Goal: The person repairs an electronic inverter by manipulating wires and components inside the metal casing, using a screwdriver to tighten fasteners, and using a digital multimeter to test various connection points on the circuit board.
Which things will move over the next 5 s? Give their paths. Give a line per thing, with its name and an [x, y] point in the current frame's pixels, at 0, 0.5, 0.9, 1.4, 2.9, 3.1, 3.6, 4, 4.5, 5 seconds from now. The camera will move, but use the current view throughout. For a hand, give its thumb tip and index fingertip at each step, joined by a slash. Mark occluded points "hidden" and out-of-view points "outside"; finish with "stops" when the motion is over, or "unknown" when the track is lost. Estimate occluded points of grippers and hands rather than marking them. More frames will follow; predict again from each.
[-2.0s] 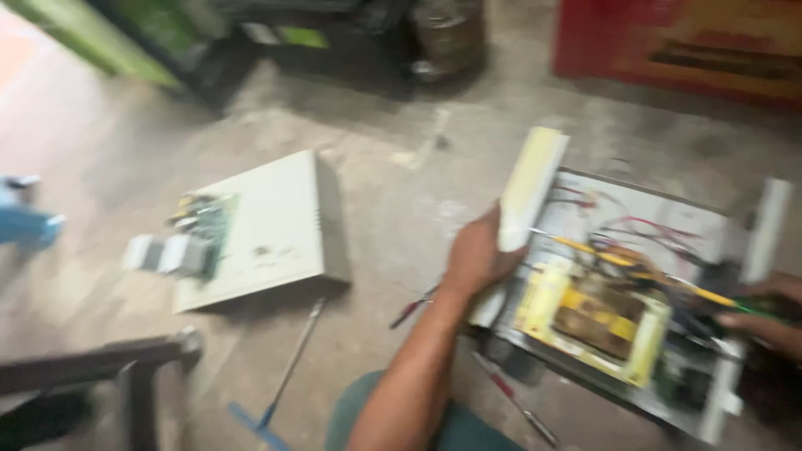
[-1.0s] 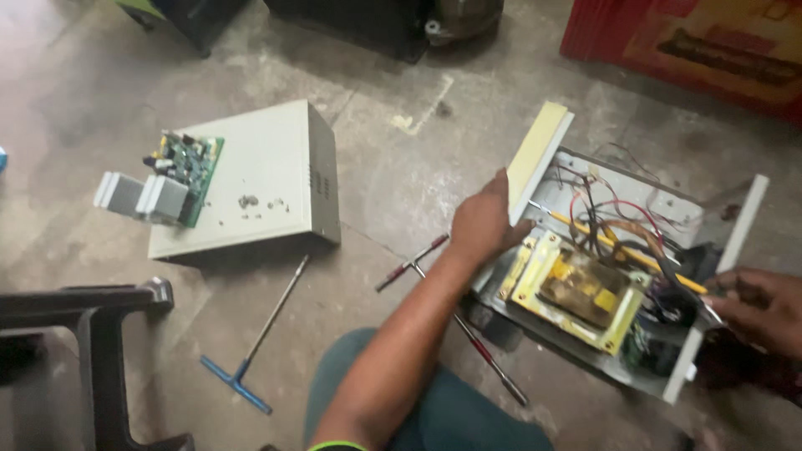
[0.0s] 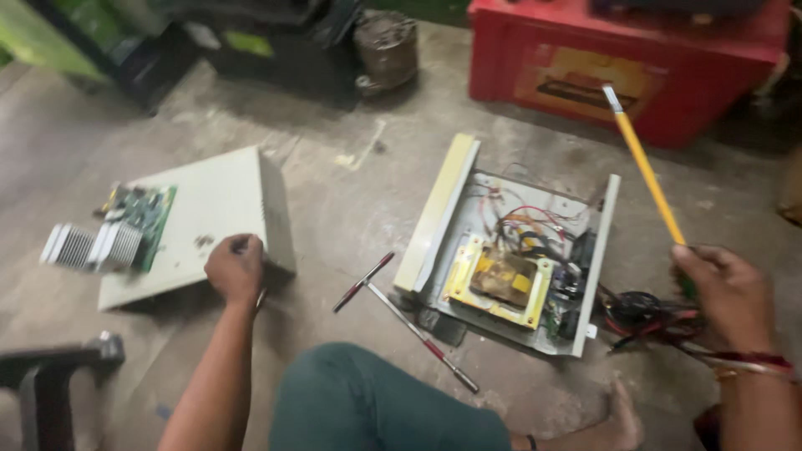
yellow screwdriver with green handle: [655, 194] [582, 220] [581, 214] [556, 220] [624, 253] [626, 255] [631, 261] stops
small metal screw: hidden hidden hidden [496, 150] hidden hidden [532, 143] hidden hidden hidden
left hand: [259, 237]/[250, 236] [470, 180]/[471, 182] [491, 159]/[494, 160] [500, 157]/[498, 157] [545, 156]/[539, 157] [570, 154]/[562, 162] [523, 134]/[521, 147] [500, 185]/[499, 164] [500, 183]/[491, 156] [469, 172]/[447, 151]
right hand: [679, 252]/[680, 254] [645, 274]/[657, 267] [655, 253]/[669, 248] [649, 248]/[660, 239] [672, 257]/[685, 253] [646, 198]/[644, 191] [539, 146]/[540, 147] [518, 161]/[514, 165] [507, 167]/[504, 168] [513, 165]/[510, 167]

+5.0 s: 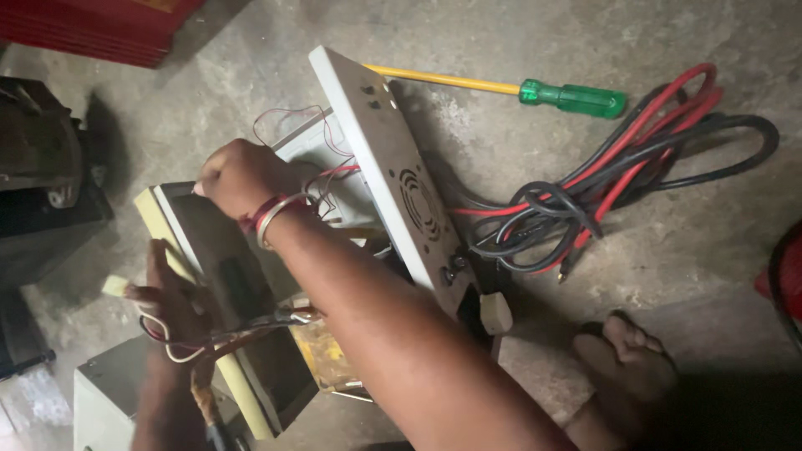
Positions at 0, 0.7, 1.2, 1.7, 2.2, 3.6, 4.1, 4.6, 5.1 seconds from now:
open metal inverter casing with transformer: [320, 244] [328, 235] [335, 229] [340, 225] [347, 227] [345, 218] [349, 223] [348, 213] [355, 211]
left hand: [159, 265]/[142, 235] [155, 263]/[167, 227] [189, 214]/[146, 197] [203, 213]/[150, 190] [205, 212]/[176, 189] [217, 207]/[177, 181] [225, 204]/[182, 177] stops
right hand: [197, 187]/[203, 186] [209, 179]/[210, 181] [226, 147]/[226, 151] [221, 161]/[222, 160] [198, 175]/[208, 175] [195, 171]/[194, 172] [206, 166]/[203, 165] [207, 159]/[208, 163] [198, 165]/[203, 165]

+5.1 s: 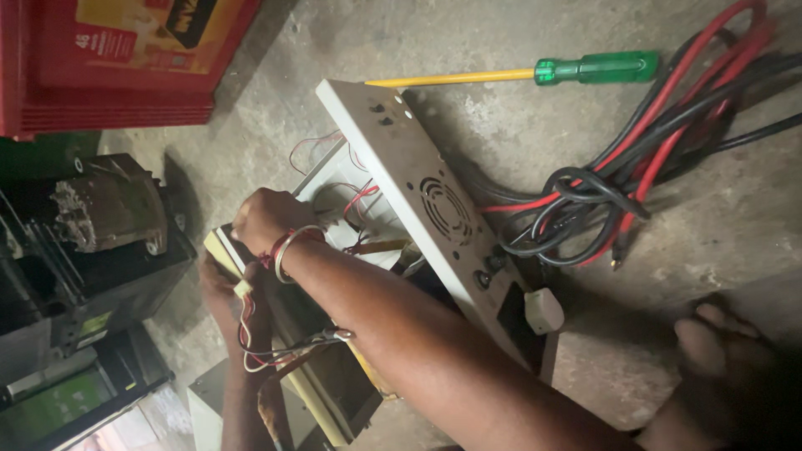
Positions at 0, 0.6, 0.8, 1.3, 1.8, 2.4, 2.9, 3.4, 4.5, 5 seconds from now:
yellow screwdriver with green handle: [491, 76] [491, 76] [491, 76] [491, 76] [491, 76] [491, 76] [491, 76] [491, 76] [491, 76] [500, 98]
left hand: [259, 264]/[227, 246] [257, 263]/[226, 250] [263, 263]/[223, 249] [260, 267]/[223, 247] [260, 266]/[221, 246] [257, 267]/[222, 243] [258, 267]/[219, 245] [258, 267]/[218, 245] [254, 243]/[210, 245] [239, 235]/[220, 269]
right hand: [235, 232]/[239, 231] [239, 235]/[243, 240] [241, 236]/[245, 239] [231, 235]/[241, 236] [227, 234]/[247, 238] [225, 232]/[242, 234] [225, 230]/[244, 234] [224, 235]/[239, 236] [201, 147]/[206, 152] [569, 86]/[563, 67]

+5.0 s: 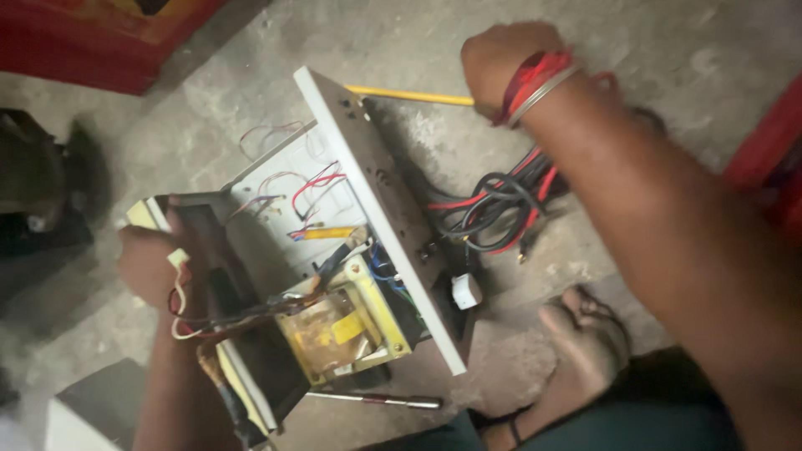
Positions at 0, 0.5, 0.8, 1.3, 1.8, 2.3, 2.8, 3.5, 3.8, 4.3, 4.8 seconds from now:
yellow screwdriver with green handle: [445, 99] [268, 26] [306, 134] [281, 152] [275, 156] [273, 153] [274, 151] [275, 144] [279, 141] [283, 148] [271, 140]
left hand: [175, 203]/[145, 238] [167, 207]/[141, 239] [173, 208]/[143, 243] [171, 211]/[144, 245] [169, 215]/[145, 243] [171, 218]/[146, 244] [170, 218]/[142, 243] [175, 218]/[146, 241] [175, 219]/[147, 239] [174, 223]/[145, 241] [171, 225]/[144, 247]
right hand: [498, 98]/[494, 84] [377, 63]/[364, 36] [355, 132]/[339, 108] [327, 148]/[304, 134] [320, 154]/[300, 139] [317, 152]/[300, 137] [318, 150]/[296, 130] [310, 129]/[303, 101] [321, 134]/[321, 102] [313, 133]/[327, 108] [319, 102]/[322, 102]

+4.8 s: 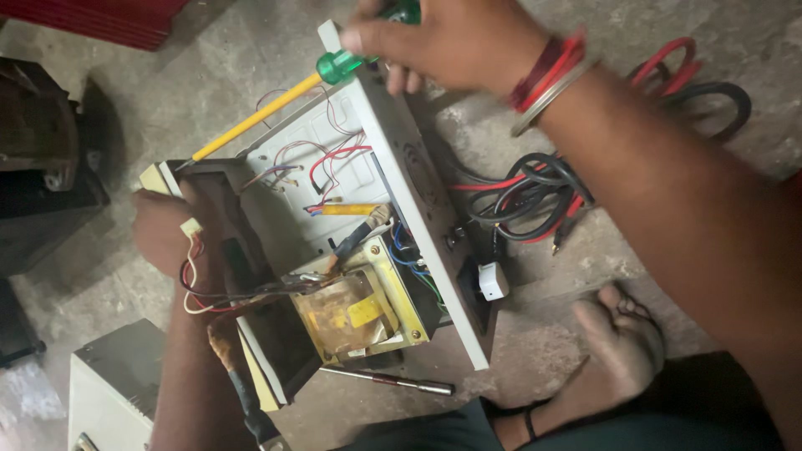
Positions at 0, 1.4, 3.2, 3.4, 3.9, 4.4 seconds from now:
right hand: [353, 46]/[354, 47] [352, 77]/[374, 37] [340, 68]/[367, 37] [355, 75]/[381, 71] [346, 65]/[360, 44] [344, 62]/[369, 44]

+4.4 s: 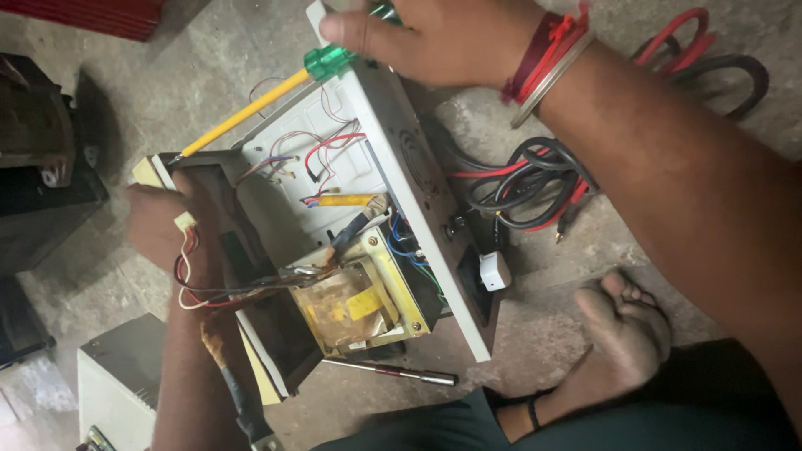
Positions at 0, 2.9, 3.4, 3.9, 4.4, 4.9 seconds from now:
yellow screwdriver with green handle: [283, 88] [275, 97] [276, 92] [285, 103] [235, 60] [258, 417]
open metal inverter casing with transformer: [317, 222] [312, 224] [312, 223] [314, 224] [273, 292] [201, 426]
left hand: [177, 174]/[153, 193] [181, 183]/[152, 197] [182, 182]/[153, 195] [189, 182]/[158, 195] [213, 295]/[196, 273] outside
right hand: [334, 42]/[361, 24] [337, 59]/[351, 55] [344, 65]/[358, 54] [324, 61]/[342, 52] outside/[376, 6] outside/[310, 441]

